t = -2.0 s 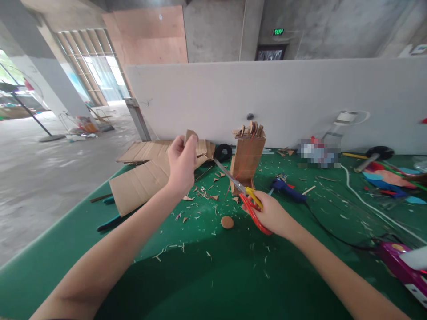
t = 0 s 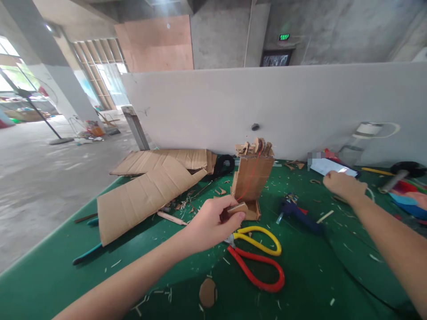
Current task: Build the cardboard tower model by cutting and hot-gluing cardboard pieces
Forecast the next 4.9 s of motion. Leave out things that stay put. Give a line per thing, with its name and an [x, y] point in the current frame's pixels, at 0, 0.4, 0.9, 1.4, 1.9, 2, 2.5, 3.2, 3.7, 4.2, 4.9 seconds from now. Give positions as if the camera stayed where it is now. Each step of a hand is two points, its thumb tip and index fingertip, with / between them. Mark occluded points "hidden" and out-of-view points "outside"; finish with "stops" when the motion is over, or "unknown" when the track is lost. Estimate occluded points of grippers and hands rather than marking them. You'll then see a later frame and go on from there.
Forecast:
red and yellow handled scissors: [248, 252] [248, 252] [245, 249] [261, 247] [265, 262] [265, 270] [265, 263] [266, 265] [267, 270] [268, 268] [263, 263]
small cardboard piece: [236, 209] [239, 213] [230, 206] [237, 220] [217, 192] [216, 190] [230, 203] [235, 208] [235, 210] [238, 212] [234, 209]
left hand: [243, 215]/[233, 223] [245, 222]/[245, 227] [237, 214]/[236, 218] [244, 227]/[242, 236] [227, 198]/[221, 200] [224, 196]/[224, 204] [237, 209]/[235, 218] [241, 210]/[234, 227] [243, 213]/[236, 227] [245, 215]/[240, 226] [245, 212]/[239, 223]
right hand: [323, 172]/[325, 176] [315, 200]/[306, 194] [273, 262]/[254, 241] [268, 260]/[263, 247] [267, 305]/[250, 263] [266, 314]/[246, 261] [266, 301]/[246, 257] [269, 297]/[247, 258] [271, 308]/[246, 257] [271, 306]/[247, 259] [263, 295]/[254, 276]

